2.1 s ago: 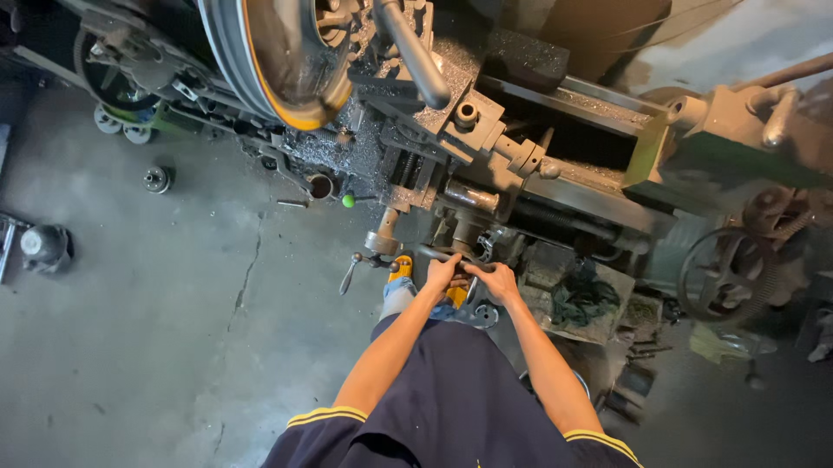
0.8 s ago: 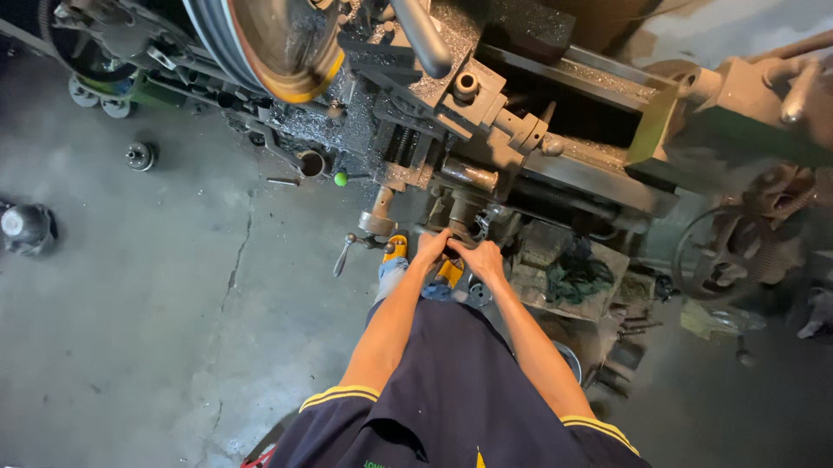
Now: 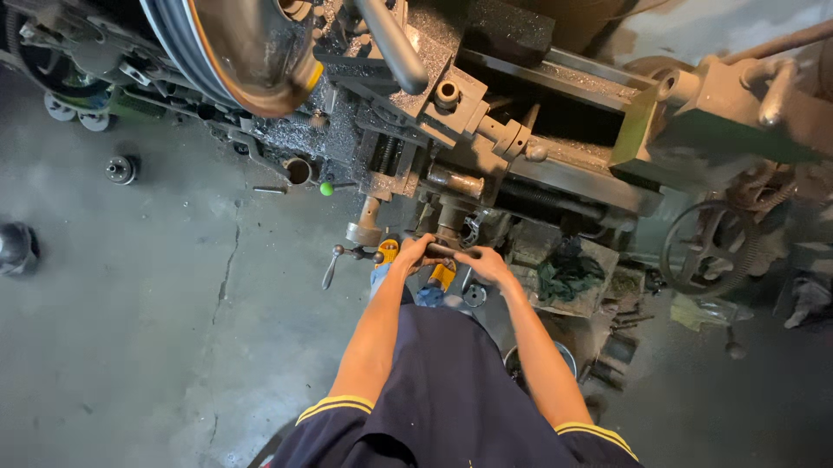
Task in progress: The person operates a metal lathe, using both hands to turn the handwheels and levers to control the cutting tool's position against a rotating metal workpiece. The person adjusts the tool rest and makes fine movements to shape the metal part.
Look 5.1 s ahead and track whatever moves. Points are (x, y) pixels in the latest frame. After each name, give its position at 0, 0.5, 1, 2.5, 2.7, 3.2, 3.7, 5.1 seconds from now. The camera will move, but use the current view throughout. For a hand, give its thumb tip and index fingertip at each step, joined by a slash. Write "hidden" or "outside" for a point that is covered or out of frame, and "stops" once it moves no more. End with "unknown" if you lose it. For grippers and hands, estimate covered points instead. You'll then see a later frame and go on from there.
right hand: (449, 253)/(465, 256) (458, 257)/(467, 260) (455, 256)/(467, 261) (441, 253)/(461, 261) (438, 251)/(460, 260) (431, 251)/(459, 260) (429, 248)/(458, 258) (455, 256)/(474, 255)

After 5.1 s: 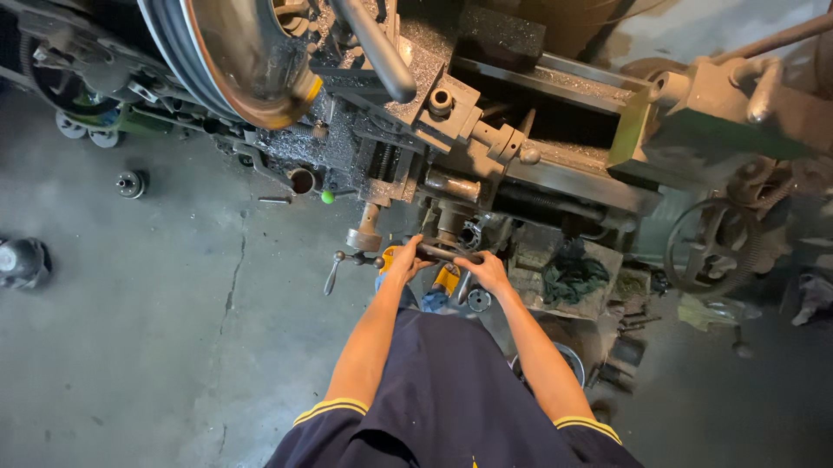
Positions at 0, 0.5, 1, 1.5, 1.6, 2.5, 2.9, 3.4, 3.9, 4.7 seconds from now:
left hand: (423, 234)/(412, 247) (442, 239)/(421, 251) (449, 242)/(421, 254) (442, 244)/(429, 250) (442, 243)/(428, 251) (437, 240)/(424, 248) (431, 243)/(417, 249) (427, 241)/(414, 247) (426, 234)/(415, 249) (443, 239)/(411, 250)
right hand: (452, 258)/(473, 257) (447, 259)/(469, 264) (444, 257)/(468, 265) (435, 260)/(465, 267) (433, 259)/(464, 267) (431, 256)/(462, 262) (453, 260)/(466, 258) (450, 261)/(465, 265) (446, 258)/(465, 266) (432, 256)/(455, 267)

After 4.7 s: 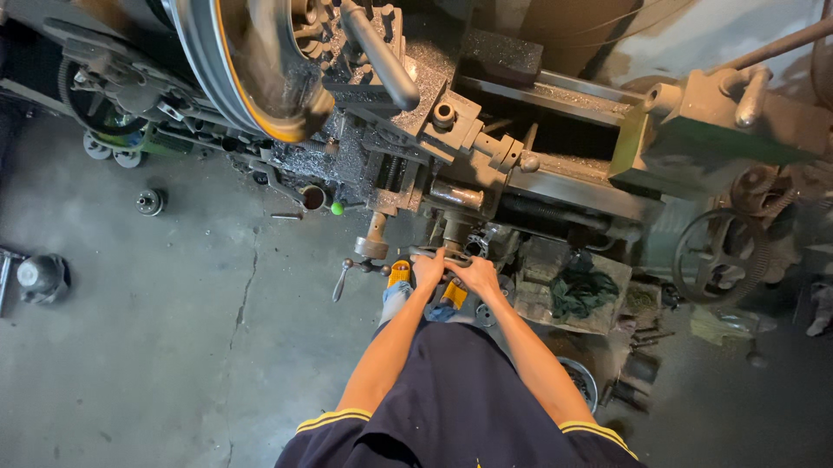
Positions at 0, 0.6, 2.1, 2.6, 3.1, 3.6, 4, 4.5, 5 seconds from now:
left hand: (450, 248)/(419, 259) (442, 249)/(423, 261) (433, 250)/(425, 264) (421, 241)/(405, 251) (451, 250)/(439, 264) (453, 250)/(433, 261) (451, 253)/(444, 263) (446, 252)/(435, 260) (444, 252)/(434, 258)
right hand: (439, 264)/(463, 276) (433, 260)/(460, 268) (460, 266)/(474, 266) (457, 266)/(475, 268) (454, 264)/(473, 273) (451, 263)/(469, 276) (446, 261)/(469, 279) (436, 261)/(466, 274) (434, 260)/(463, 272)

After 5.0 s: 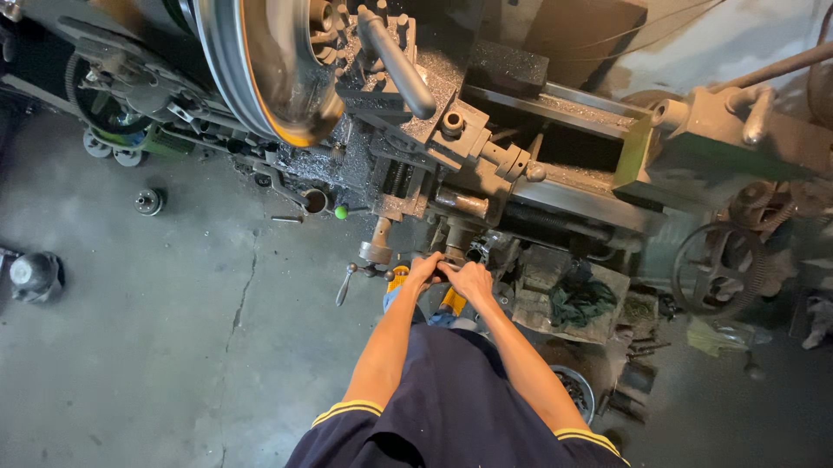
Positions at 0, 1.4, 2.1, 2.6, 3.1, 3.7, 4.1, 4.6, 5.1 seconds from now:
left hand: (444, 258)/(434, 264) (434, 252)/(424, 260) (442, 248)/(430, 260) (459, 254)/(436, 265) (448, 258)/(441, 265) (442, 256)/(431, 262) (438, 256)/(428, 262) (432, 253)/(416, 264) (427, 254)/(412, 264)
right hand: (435, 265)/(463, 278) (462, 275)/(474, 278) (450, 272)/(468, 279) (444, 269)/(463, 277) (438, 266)/(460, 276) (452, 272)/(466, 271) (454, 273)/(465, 271) (448, 270)/(461, 270) (442, 266)/(457, 268)

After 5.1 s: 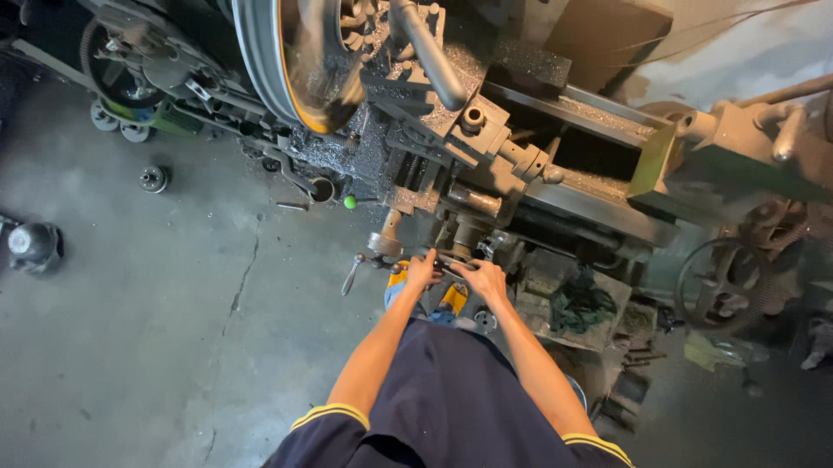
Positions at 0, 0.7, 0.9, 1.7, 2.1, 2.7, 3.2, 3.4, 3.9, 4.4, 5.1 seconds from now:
metal carriage handwheel: (456, 264) (454, 263) (452, 260) (454, 268) (460, 278) (460, 291) (461, 278) (461, 271) (464, 278) (462, 265) (458, 269)
ball crank handle with dial: (377, 260) (378, 268) (374, 260) (376, 265) (376, 270) (373, 270) (376, 266) (376, 260) (380, 282) (381, 267) (380, 258)
left hand: (436, 251)/(419, 260) (371, 286)/(375, 271) (374, 279)/(384, 261) (372, 283)/(375, 272) (367, 288)/(368, 284) (366, 282)/(373, 282) (378, 274)/(379, 275) (381, 266)/(374, 274) (366, 285)/(370, 284) (385, 269)/(370, 265) (390, 263)/(364, 261)
right hand: (451, 263)/(465, 266) (457, 266)/(472, 271) (458, 264)/(471, 269) (470, 264)/(495, 278) (450, 295)/(445, 291) (438, 283)/(436, 296) (491, 300)/(476, 312) (453, 301)/(445, 300) (469, 299)/(468, 306) (492, 265)/(511, 286) (482, 266)/(494, 277)

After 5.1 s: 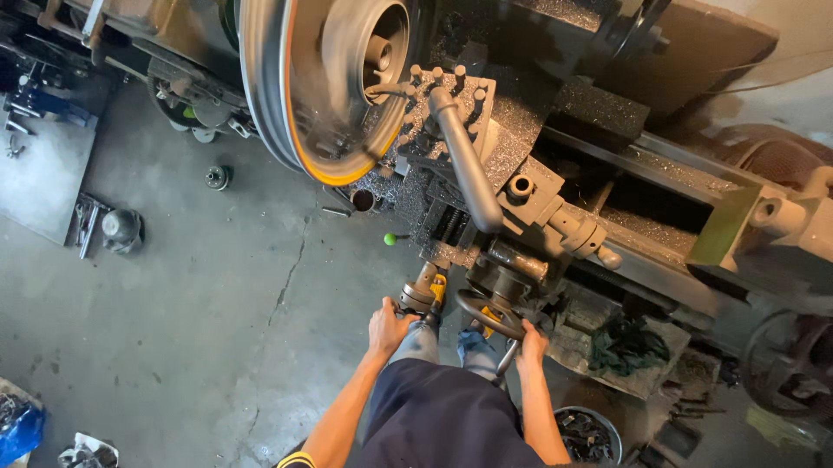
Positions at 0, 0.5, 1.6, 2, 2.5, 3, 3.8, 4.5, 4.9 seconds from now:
left hand: (421, 318)/(396, 311) (420, 321)/(397, 312) (414, 298)/(431, 306) (420, 298)/(430, 300) (424, 304)/(422, 301) (430, 305)/(421, 301) (434, 310)/(410, 305) (436, 310)/(402, 295) (426, 333)/(421, 310)
right hand: (520, 317)/(532, 327) (526, 319)/(528, 320) (497, 326)/(514, 332) (495, 326)/(510, 333) (495, 325)/(510, 335) (494, 327)/(513, 338) (493, 326)/(511, 333) (495, 329)/(513, 339) (493, 329)/(510, 341)

